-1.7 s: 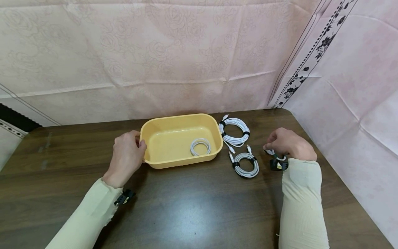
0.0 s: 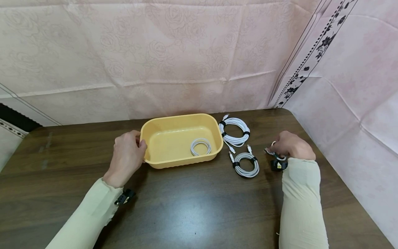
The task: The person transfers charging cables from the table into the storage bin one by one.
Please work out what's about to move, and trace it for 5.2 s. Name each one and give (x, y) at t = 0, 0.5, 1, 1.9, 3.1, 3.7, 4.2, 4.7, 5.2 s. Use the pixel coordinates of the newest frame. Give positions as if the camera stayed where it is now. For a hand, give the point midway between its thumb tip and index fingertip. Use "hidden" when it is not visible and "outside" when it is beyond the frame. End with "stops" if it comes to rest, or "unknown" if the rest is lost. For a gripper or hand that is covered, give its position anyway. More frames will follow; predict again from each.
small white coiled charging cable: (274, 150) (273, 150) (273, 149) (272, 148) (271, 146) (272, 144) (271, 141) (270, 139) (270, 137)

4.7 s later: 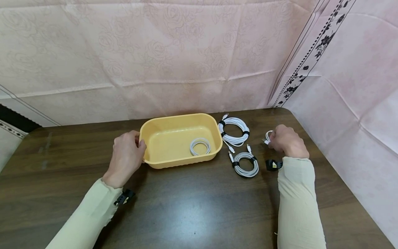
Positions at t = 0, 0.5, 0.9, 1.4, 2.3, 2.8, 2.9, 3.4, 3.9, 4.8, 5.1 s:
small white coiled charging cable: (270, 138) (269, 137) (268, 136) (267, 134) (262, 132) (260, 130) (260, 130) (261, 127) (258, 124) (251, 120) (250, 120)
right hand: (271, 145) (270, 144) (269, 143) (267, 141) (262, 140) (261, 139) (261, 138) (262, 134) (259, 132) (252, 127) (251, 126)

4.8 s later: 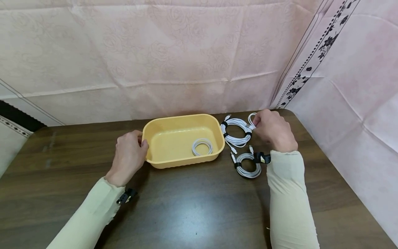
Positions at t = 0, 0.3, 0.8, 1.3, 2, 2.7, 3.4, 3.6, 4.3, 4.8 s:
small white coiled charging cable: (253, 121) (252, 120) (249, 120) (249, 119) (244, 118) (242, 117) (238, 117) (237, 116) (233, 116) (230, 116)
right hand: (255, 128) (254, 127) (252, 126) (250, 126) (245, 125) (243, 124) (240, 124) (240, 124) (236, 124) (233, 124)

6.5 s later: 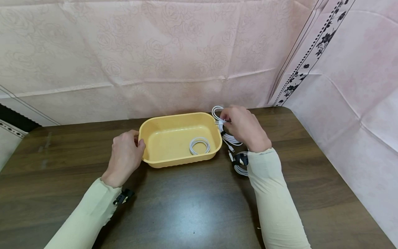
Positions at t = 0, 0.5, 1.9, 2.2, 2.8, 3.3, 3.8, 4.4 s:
small white coiled charging cable: (220, 116) (216, 115) (208, 117) (206, 118) (204, 119) (201, 121) (199, 123) (198, 125)
right hand: (222, 122) (220, 123) (212, 125) (211, 125) (209, 126) (206, 128) (203, 129) (202, 131)

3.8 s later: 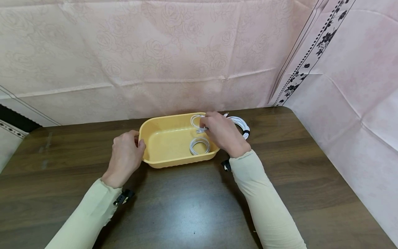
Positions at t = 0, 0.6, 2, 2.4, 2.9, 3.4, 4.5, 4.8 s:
small white coiled charging cable: (199, 123) (198, 125) (197, 127) (196, 127) (196, 129) stops

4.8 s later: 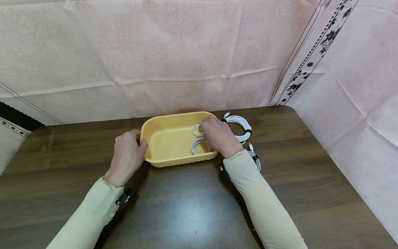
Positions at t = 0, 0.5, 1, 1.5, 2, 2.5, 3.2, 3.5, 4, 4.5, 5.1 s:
right hand: (204, 134) (202, 134) (200, 133) (202, 132) (206, 129) (210, 127) (214, 126) (215, 126) (216, 126) (217, 124) (220, 125)

